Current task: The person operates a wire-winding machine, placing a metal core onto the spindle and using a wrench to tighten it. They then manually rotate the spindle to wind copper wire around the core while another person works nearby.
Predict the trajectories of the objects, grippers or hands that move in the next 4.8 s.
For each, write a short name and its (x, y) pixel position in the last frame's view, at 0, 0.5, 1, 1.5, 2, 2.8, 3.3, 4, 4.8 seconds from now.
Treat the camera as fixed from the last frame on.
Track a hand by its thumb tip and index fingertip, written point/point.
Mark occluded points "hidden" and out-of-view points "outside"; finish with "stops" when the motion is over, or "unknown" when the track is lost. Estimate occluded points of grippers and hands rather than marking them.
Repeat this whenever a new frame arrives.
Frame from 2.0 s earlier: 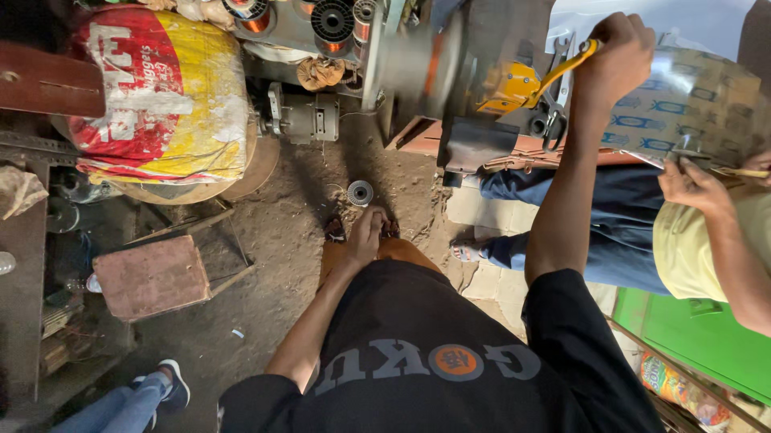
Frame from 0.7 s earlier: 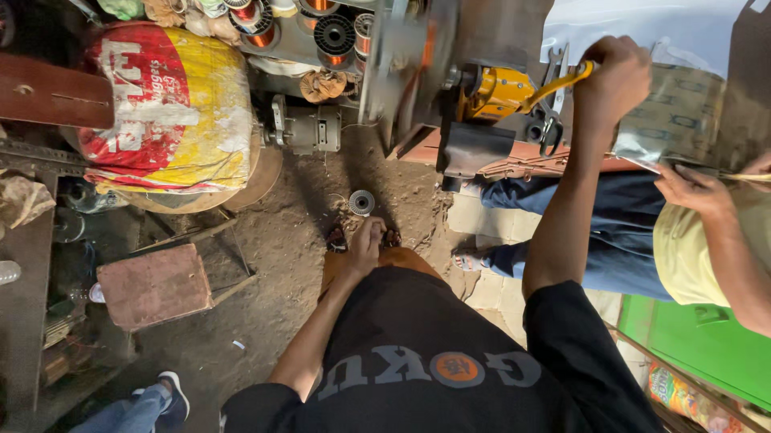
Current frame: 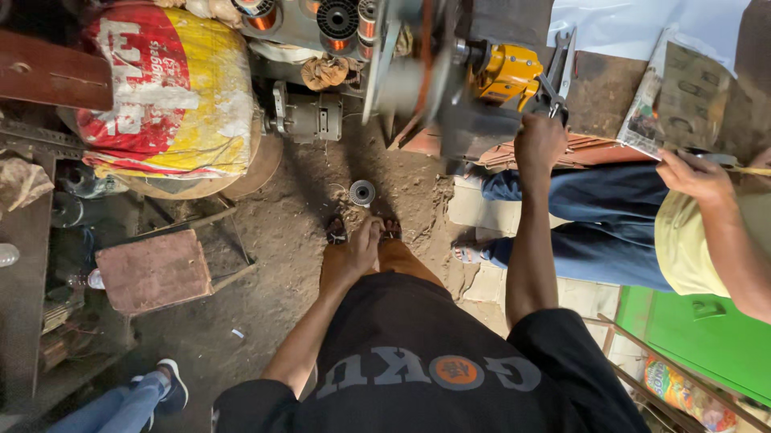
yellow crank handle: (530, 101) (557, 104) (535, 76) (526, 125) (561, 70) (524, 118) (557, 67) (516, 109) (529, 62)
grey coil former with copper winding: (422, 66) (418, 69) (415, 68) (417, 46) (418, 55) (414, 48) (415, 59) (411, 40) (422, 52)
right hand: (530, 122)/(528, 122) (598, 88)/(586, 92) (541, 57)/(541, 59) (539, 142)/(536, 142) (594, 38)/(587, 43) (533, 132)/(534, 134) (596, 31)/(586, 36) (525, 131)/(525, 133) (539, 52)/(537, 49)

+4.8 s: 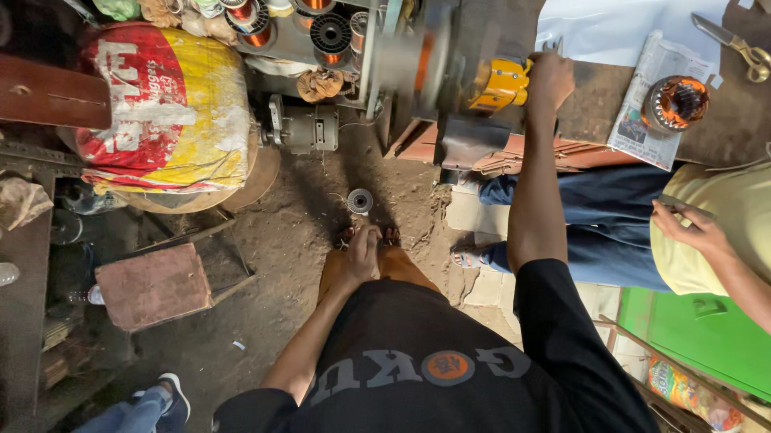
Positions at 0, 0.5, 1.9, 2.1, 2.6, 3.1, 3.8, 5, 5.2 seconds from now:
yellow crank handle: (528, 72) (525, 131) (542, 144) (563, 115) (531, 98) (527, 142) (553, 69) (565, 86) (545, 76)
grey coil former with copper winding: (420, 63) (418, 54) (416, 87) (424, 88) (412, 79) (415, 74) (418, 73) (420, 77) (413, 85)
left hand: (374, 233)/(380, 233) (375, 233)/(379, 231) (377, 226)/(382, 227) (377, 225)/(383, 225) (381, 218)/(384, 218) (381, 212)/(387, 212) (380, 220)/(386, 220) (378, 227)/(382, 226) (378, 228)/(382, 226)
right hand: (538, 63)/(535, 59) (538, 143)/(539, 144) (565, 133)/(569, 143) (607, 78)/(599, 90) (532, 87)/(532, 89) (538, 153)/(539, 155) (572, 46)/(570, 47) (602, 49)/(594, 58) (557, 54)/(555, 57)

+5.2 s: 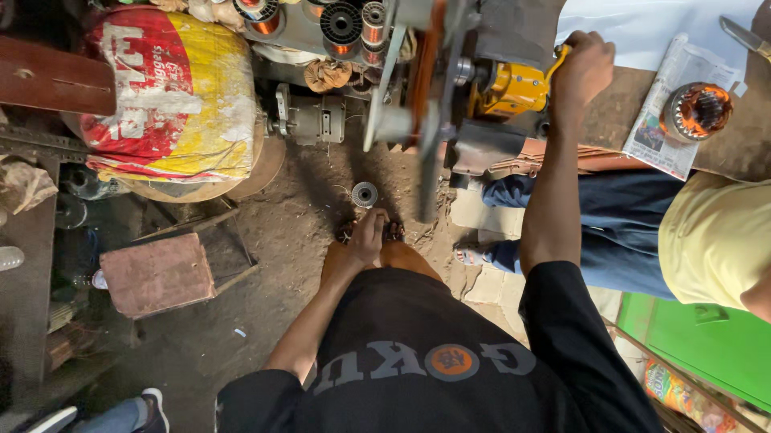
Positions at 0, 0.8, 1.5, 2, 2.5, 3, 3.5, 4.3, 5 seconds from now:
yellow crank handle: (557, 65) (561, 118) (534, 96) (554, 114) (558, 58) (529, 109) (570, 102) (537, 93) (580, 108)
grey coil former with copper winding: (422, 72) (421, 54) (422, 57) (420, 52) (437, 45) (418, 47) (432, 59) (418, 59) (419, 67)
right hand: (570, 42)/(568, 46) (592, 97)/(594, 115) (535, 100)/(538, 100) (581, 98)/(582, 113) (577, 36)/(573, 35) (535, 134)/(534, 113) (621, 98)/(626, 61) (528, 105)/(534, 103) (637, 78)/(631, 109)

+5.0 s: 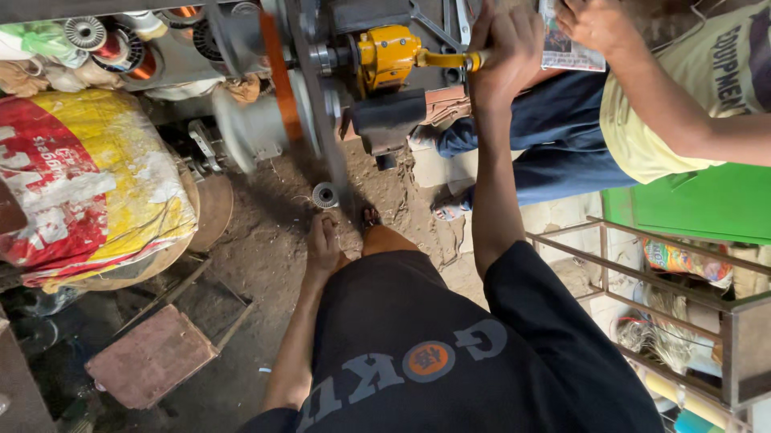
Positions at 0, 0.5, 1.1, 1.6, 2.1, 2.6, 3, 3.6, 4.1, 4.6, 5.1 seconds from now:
yellow crank handle: (451, 60) (427, 30) (417, 77) (437, 53) (420, 27) (419, 85) (433, 57) (414, 40) (420, 87) (433, 13) (412, 50)
grey coil former with copper winding: (279, 82) (295, 77) (282, 56) (282, 77) (306, 84) (283, 79) (280, 66) (293, 61) (271, 61) (288, 65) (294, 53)
right hand: (487, 12)/(495, 44) outside/(442, 5) (424, 82)/(432, 96) outside/(474, 22) (423, 7)/(423, 11) (432, 80)/(439, 97) (470, 2)/(468, 29) (407, 31)/(412, 31) (441, 77)/(445, 93) outside (412, 54)/(417, 53)

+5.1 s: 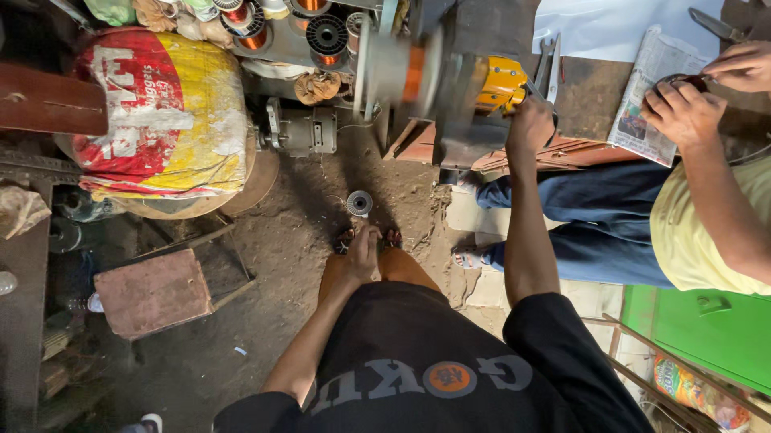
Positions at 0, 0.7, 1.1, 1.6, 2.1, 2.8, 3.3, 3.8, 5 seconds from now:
yellow crank handle: (516, 101) (547, 116) (537, 69) (511, 109) (549, 127) (523, 95) (526, 137) (560, 84) (547, 120)
grey coil former with copper winding: (410, 71) (402, 79) (402, 75) (400, 71) (406, 73) (411, 59) (410, 63) (416, 73) (403, 86)
right hand: (514, 104)/(519, 105) (605, 76)/(590, 109) (553, 33)/(552, 46) (515, 120)/(512, 123) (603, 95)/(588, 129) (520, 88)/(526, 86) (558, 130)/(552, 154) (603, 37)/(593, 61) (602, 87)/(587, 115)

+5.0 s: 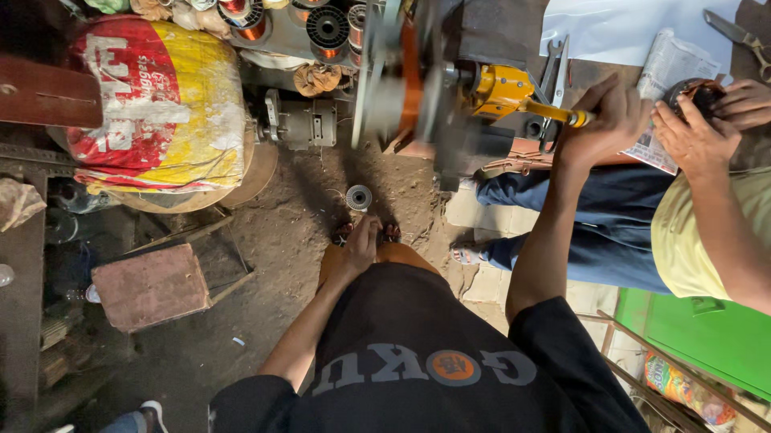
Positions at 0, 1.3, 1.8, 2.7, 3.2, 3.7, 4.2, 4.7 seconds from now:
yellow crank handle: (555, 113) (536, 130) (543, 67) (533, 131) (550, 59) (519, 98) (542, 121) (557, 59)
grey coil former with copper winding: (408, 75) (407, 79) (406, 65) (408, 76) (405, 62) (412, 63) (411, 50) (410, 61)
right hand: (613, 81)/(596, 110) (580, 118)/(570, 144) (567, 31)/(562, 40) (567, 124)/(562, 143) (578, 11)/(576, 36) (530, 100)/(530, 102) (594, 101)/(580, 127) (594, 10)/(583, 37)

